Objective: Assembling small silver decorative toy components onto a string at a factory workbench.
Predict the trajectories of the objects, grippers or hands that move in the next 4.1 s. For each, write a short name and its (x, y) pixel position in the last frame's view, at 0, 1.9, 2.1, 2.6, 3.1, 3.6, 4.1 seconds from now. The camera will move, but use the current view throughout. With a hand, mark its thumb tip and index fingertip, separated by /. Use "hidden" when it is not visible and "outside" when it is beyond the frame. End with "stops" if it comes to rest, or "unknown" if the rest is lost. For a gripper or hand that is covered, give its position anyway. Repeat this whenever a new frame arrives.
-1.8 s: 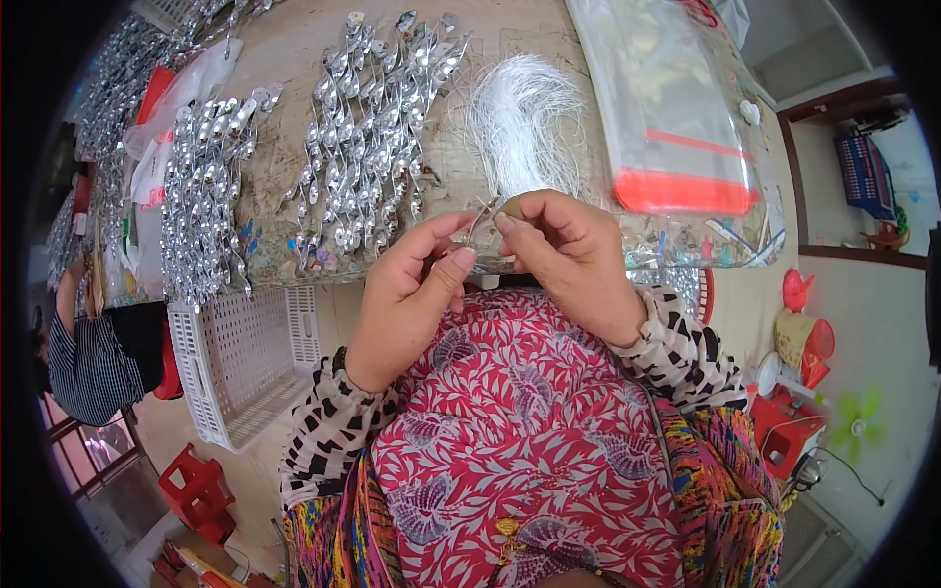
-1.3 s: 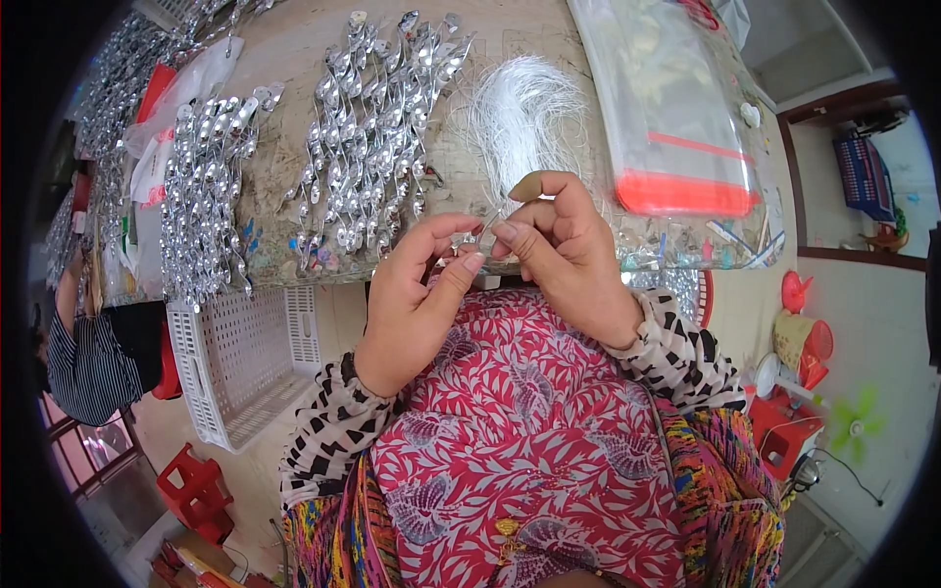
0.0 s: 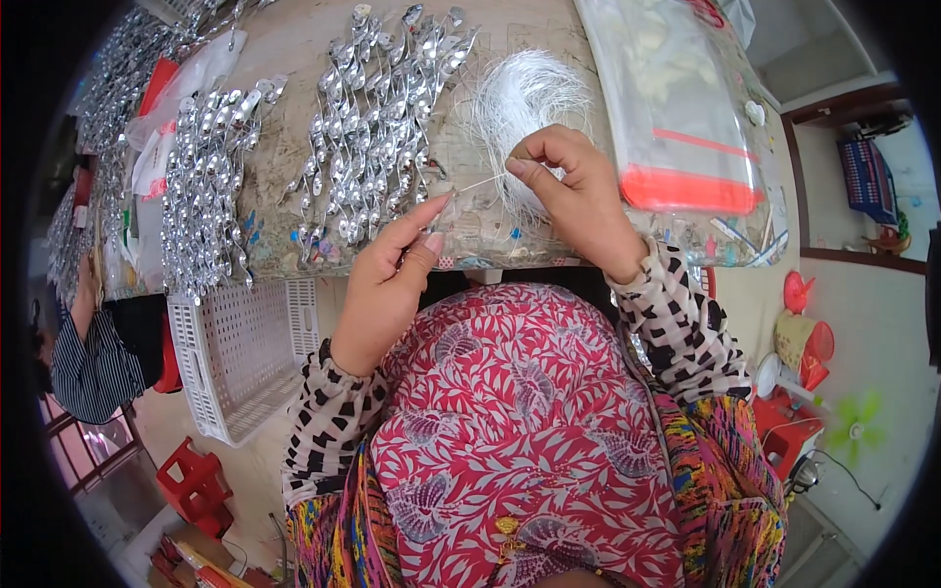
twisted silver ornament strip: (429, 228) (410, 255) (412, 277) hidden hidden hidden hidden
thin white string: (479, 184) (477, 218) (480, 222) (460, 317) (452, 288) (449, 308) (375, 345)
left hand: (438, 242)/(443, 204) (420, 265)/(427, 229) (397, 300)/(409, 266) (454, 296)/(489, 292) (440, 301)/(445, 295) (424, 325)/(431, 320) (360, 366)/(363, 355)
right hand: (519, 165)/(523, 161) (529, 209)/(522, 204) (536, 198)/(535, 194) (499, 277)/(486, 266) (485, 267)/(471, 251) (461, 285)/(452, 273) (392, 338)/(398, 326)

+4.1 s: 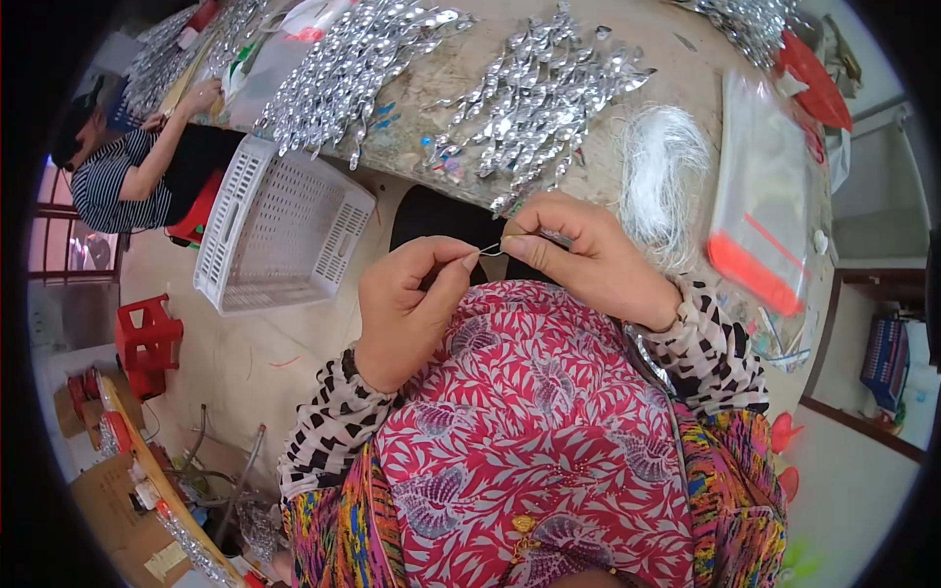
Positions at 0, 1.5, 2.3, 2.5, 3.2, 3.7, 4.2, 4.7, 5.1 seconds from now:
thin white string: (490, 250) (434, 253) (417, 237) (373, 261) (324, 320) (306, 338) (288, 357) (343, 272) (374, 250)
left hand: (463, 261)/(468, 255) (416, 270)/(422, 264) (397, 248)/(400, 249) (370, 267)/(374, 262) (322, 331)/(325, 323) (326, 380)/(324, 370) (297, 365)/(304, 357) (346, 293)/(348, 282) (371, 277)/(378, 268)
right hand: (514, 248)/(519, 245) (450, 240)/(457, 240) (438, 213)/(424, 204) (398, 248)/(372, 236) (335, 313)/(330, 311) (344, 355)/(353, 361) (299, 322)/(294, 335) (371, 286)/(350, 285) (409, 272)/(382, 263)

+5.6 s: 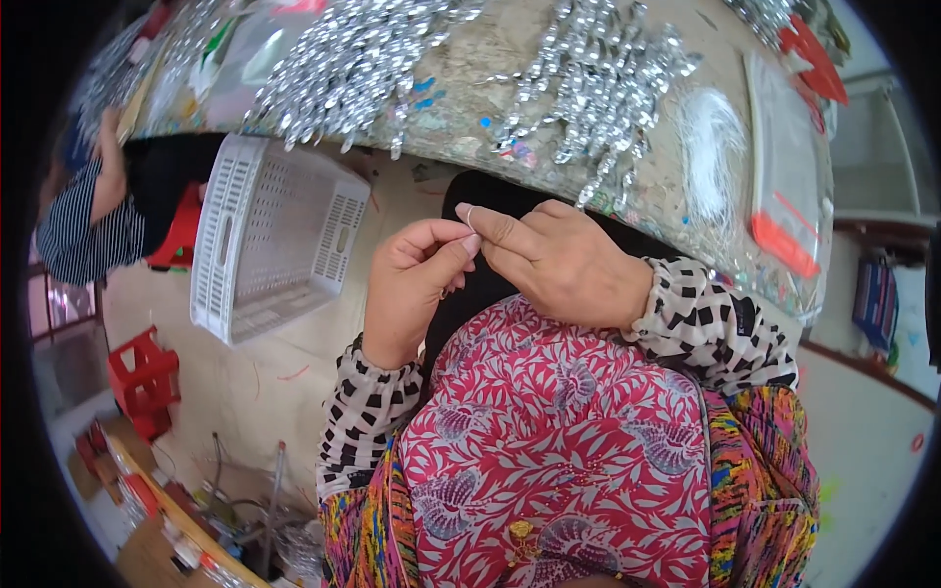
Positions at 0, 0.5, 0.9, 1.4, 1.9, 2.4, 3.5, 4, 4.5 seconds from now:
thin white string: (470, 219) (580, 286) (640, 337) (659, 257) (685, 226) (688, 246) hidden hidden hidden
left hand: (468, 243)/(475, 236) (571, 265)/(573, 263) (644, 329)/(647, 330) (646, 260)/(642, 258) (632, 262)/(629, 267) (611, 277)/(596, 286) (391, 10)/outside (468, 41)/outside (609, 131)/(598, 91)
right hand: (521, 271)/(491, 245) (604, 277)/(604, 252) (652, 313)/(643, 292) (664, 269)/(677, 232) (736, 197)/(757, 176) (775, 188)/(788, 164) (675, 253)/(657, 233) (646, 293)/(634, 279) (663, 318)/(656, 304)

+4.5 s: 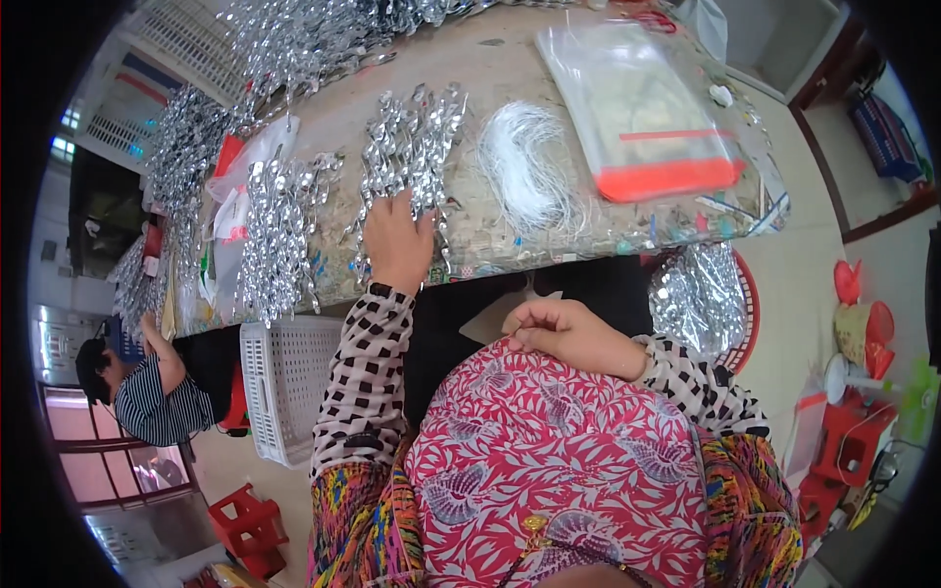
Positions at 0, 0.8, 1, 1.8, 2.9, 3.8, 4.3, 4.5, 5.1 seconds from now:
twisted silver ornament strip: hidden (423, 192) (408, 167) (382, 235) (383, 226) (403, 202) (372, 214) (369, 217) (394, 221)
thin white string: hidden hidden hidden hidden hidden (430, 175) (430, 182) (434, 179) (432, 221)
left hand: (430, 216)/(405, 194) (427, 313)/(407, 283) (385, 293)/(363, 264) (390, 247)/(427, 221) (375, 245)/(390, 233) (428, 188)/(433, 181) (397, 198)/(403, 203) (393, 203)/(399, 206) (421, 218)/(422, 219)
right hand: (518, 341)/(507, 333) (408, 221)/(408, 229) (389, 211)/(400, 223) (445, 275)/(444, 274) (496, 167)/(493, 161) (441, 173)/(448, 172) (450, 176)/(453, 177) (459, 167)/(465, 170) (440, 228)/(429, 216)

